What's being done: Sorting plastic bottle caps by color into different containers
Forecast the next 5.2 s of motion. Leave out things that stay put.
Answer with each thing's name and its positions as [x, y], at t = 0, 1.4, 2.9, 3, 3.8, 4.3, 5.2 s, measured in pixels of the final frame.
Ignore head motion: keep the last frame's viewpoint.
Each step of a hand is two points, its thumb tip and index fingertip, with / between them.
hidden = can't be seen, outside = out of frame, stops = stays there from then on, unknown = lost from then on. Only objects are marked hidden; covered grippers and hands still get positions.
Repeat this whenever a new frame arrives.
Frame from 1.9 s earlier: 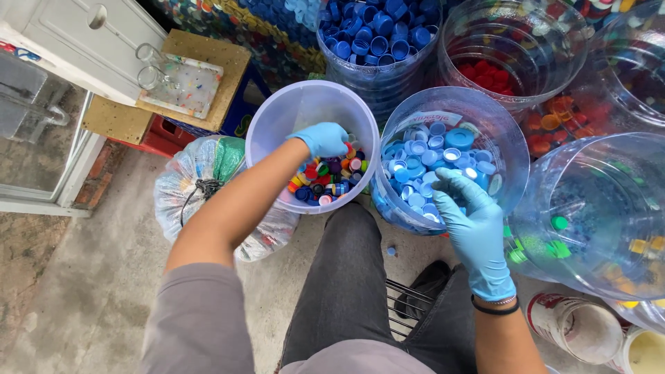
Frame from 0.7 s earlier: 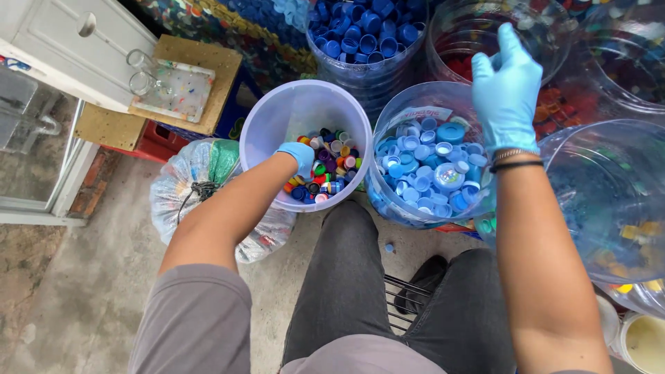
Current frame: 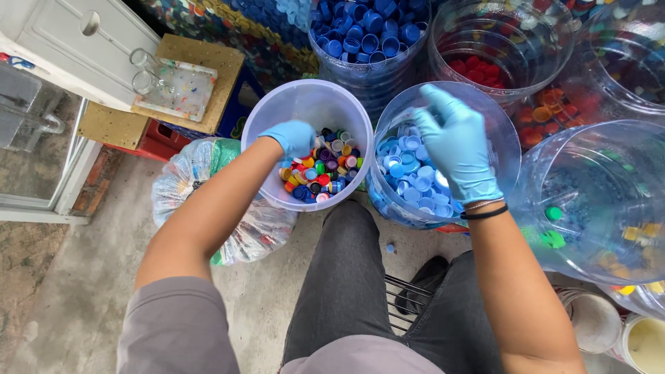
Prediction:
left hand: [316, 149]/[312, 146] [310, 174]/[306, 163] [322, 119]/[319, 127] [315, 131]/[313, 137] [306, 168]/[302, 162] [314, 171]/[306, 167] [333, 164]/[332, 154]
right hand: [415, 114]/[420, 86] [460, 76]/[471, 52] [482, 50]/outside [488, 50]/[526, 1] [446, 109]/[456, 81] [447, 117]/[457, 90] [446, 128]/[452, 108]

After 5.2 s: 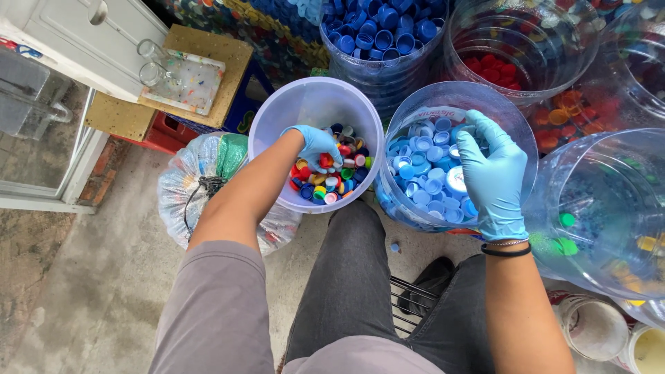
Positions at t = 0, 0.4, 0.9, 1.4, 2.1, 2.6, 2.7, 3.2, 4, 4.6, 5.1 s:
bunch of red bottle caps: [325, 160] [322, 146] [332, 129] [339, 122] [360, 126] [510, 46] hidden hidden hidden hidden hidden
orange bottle cap: hidden hidden hidden [331, 122] [325, 131] [308, 151] [314, 151] [347, 152] [405, 165] hidden hidden
orange bottle cap: hidden hidden hidden hidden hidden hidden hidden hidden [383, 158] [442, 152] outside
left hand: [342, 163]/[341, 152] [341, 141]/[342, 130] [338, 102]/[341, 103] [327, 105]/[335, 97] [319, 116]/[331, 111] [308, 140]/[321, 133] [312, 144]/[325, 132] [349, 152]/[348, 138] [391, 171]/[384, 140] [448, 175]/[454, 141] [356, 138]/[352, 112]
right hand: [462, 132]/[470, 111] [426, 141]/[430, 118] [339, 142]/[343, 115] [335, 133]/[337, 109] [350, 138]/[349, 107] [498, 60]/[525, 21] [507, 56]/[552, 13] [355, 159]/[355, 152] [405, 165]/[405, 146] [447, 149]/[446, 127] outside

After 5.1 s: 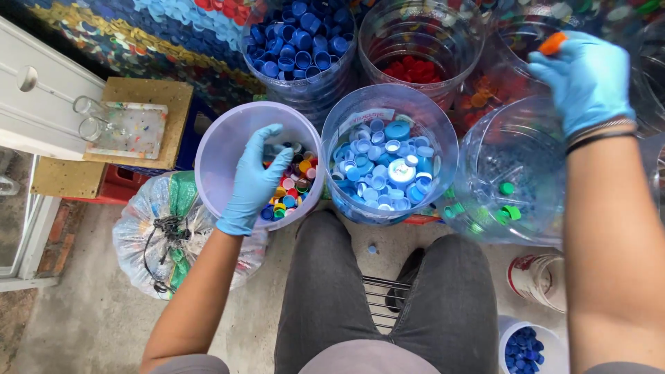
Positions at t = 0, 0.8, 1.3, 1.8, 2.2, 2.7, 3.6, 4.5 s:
red bottle cap: hidden hidden hidden hidden hidden [271, 156] [388, 97] hidden
left hand: [291, 153]/[283, 130] [276, 201]/[273, 185] [272, 208]/[271, 200] [277, 204]/[279, 201] [276, 189]/[276, 185] [286, 149]/[288, 150] [367, 71]/[386, 91] [280, 172]/[283, 165]
right hand: [557, 47]/[557, 35] [463, 100]/[453, 79] [391, 190]/[380, 170] [396, 197]/[385, 178] [375, 198]/[363, 182] [298, 182]/[297, 143] [375, 101]/[379, 79] [466, 12]/[441, 23]

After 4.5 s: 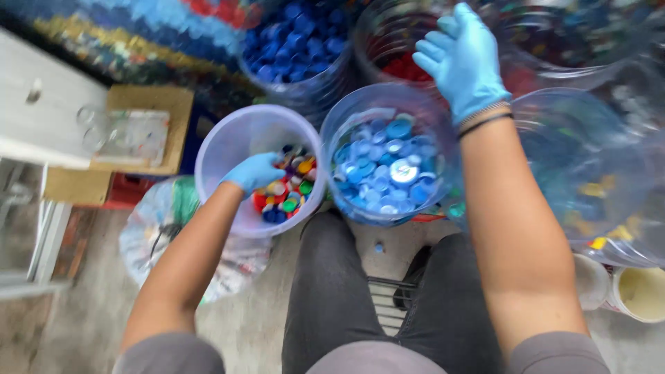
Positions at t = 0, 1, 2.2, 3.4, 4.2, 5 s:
bunch of red bottle caps: hidden hidden [270, 152] [277, 162] [297, 156] [365, 104]
white bottle cap: hidden hidden [264, 139] [269, 150] [275, 138] [324, 132]
dark blue bottle cap: hidden hidden hidden [287, 163] hidden [344, 157]
left hand: [281, 174]/[284, 167] [290, 195]/[293, 192] [263, 134]/[270, 129] [264, 147]/[276, 135] [275, 132]/[295, 118] [324, 127]/[346, 116]
right hand: [465, 5]/[439, 17] [371, 164]/[350, 158] [277, 159]/[268, 126] [372, 148]/[383, 123] [290, 167]/[287, 145] [357, 110]/[357, 99]

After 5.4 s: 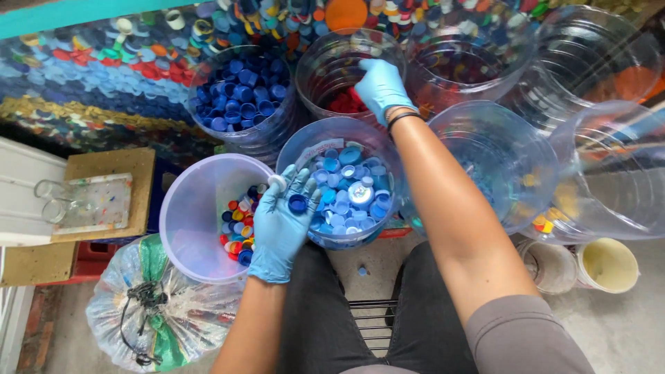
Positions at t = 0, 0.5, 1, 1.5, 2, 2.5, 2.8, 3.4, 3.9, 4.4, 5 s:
white bottle cap: [276, 184] [265, 171] [247, 197] [258, 206] hidden hidden hidden hidden hidden hidden hidden
dark blue bottle cap: [297, 204] [291, 185] [265, 113] hidden hidden hidden hidden hidden hidden hidden hidden
left hand: [278, 182]/[292, 167] [263, 168]/[277, 154] [246, 195]/[259, 180] [264, 204]/[270, 190] [351, 205]/[335, 175] [281, 235]/[278, 219] [247, 231]/[245, 220] [197, 267]/[194, 258] [191, 276]/[189, 264] [210, 259]/[209, 246] [227, 228]/[230, 229]
right hand: [363, 80]/[360, 64] [287, 196]/[282, 181] [262, 120]/[260, 114] [247, 114]/[240, 105] [359, 192]/[357, 187] [595, 65]/[584, 59] [539, 101]/[527, 103] [431, 195]/[428, 189] [424, 191]/[421, 192] [510, 143]/[498, 149] [544, 60]/[537, 85]

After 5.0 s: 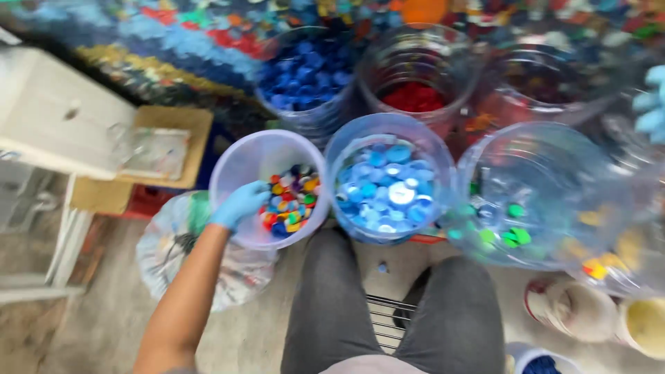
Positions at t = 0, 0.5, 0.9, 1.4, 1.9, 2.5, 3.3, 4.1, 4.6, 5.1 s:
red bottle cap: hidden hidden hidden hidden hidden [277, 198] [274, 192] [313, 187] [378, 122] [411, 69]
white bottle cap: hidden hidden hidden hidden [298, 188] [281, 194] hidden [333, 176] [425, 208] [598, 233]
left hand: [268, 195]/[270, 197] [303, 213]/[288, 176] [289, 199]/[289, 192] [316, 215]/[325, 181] [298, 202]/[303, 191] [282, 201]/[273, 193] [289, 203]/[283, 177] [329, 191]/[323, 156] [380, 127]/[379, 122] [410, 73]/[407, 59]
right hand: [639, 83]/[623, 110] [397, 271]/[384, 253] [372, 286]/[359, 275] [369, 288]/[358, 277] [372, 289]/[360, 279] [272, 208]/[272, 190] [283, 189]/[280, 171] [334, 180]/[333, 160] [430, 213]/[427, 192] [602, 237]/[608, 214]

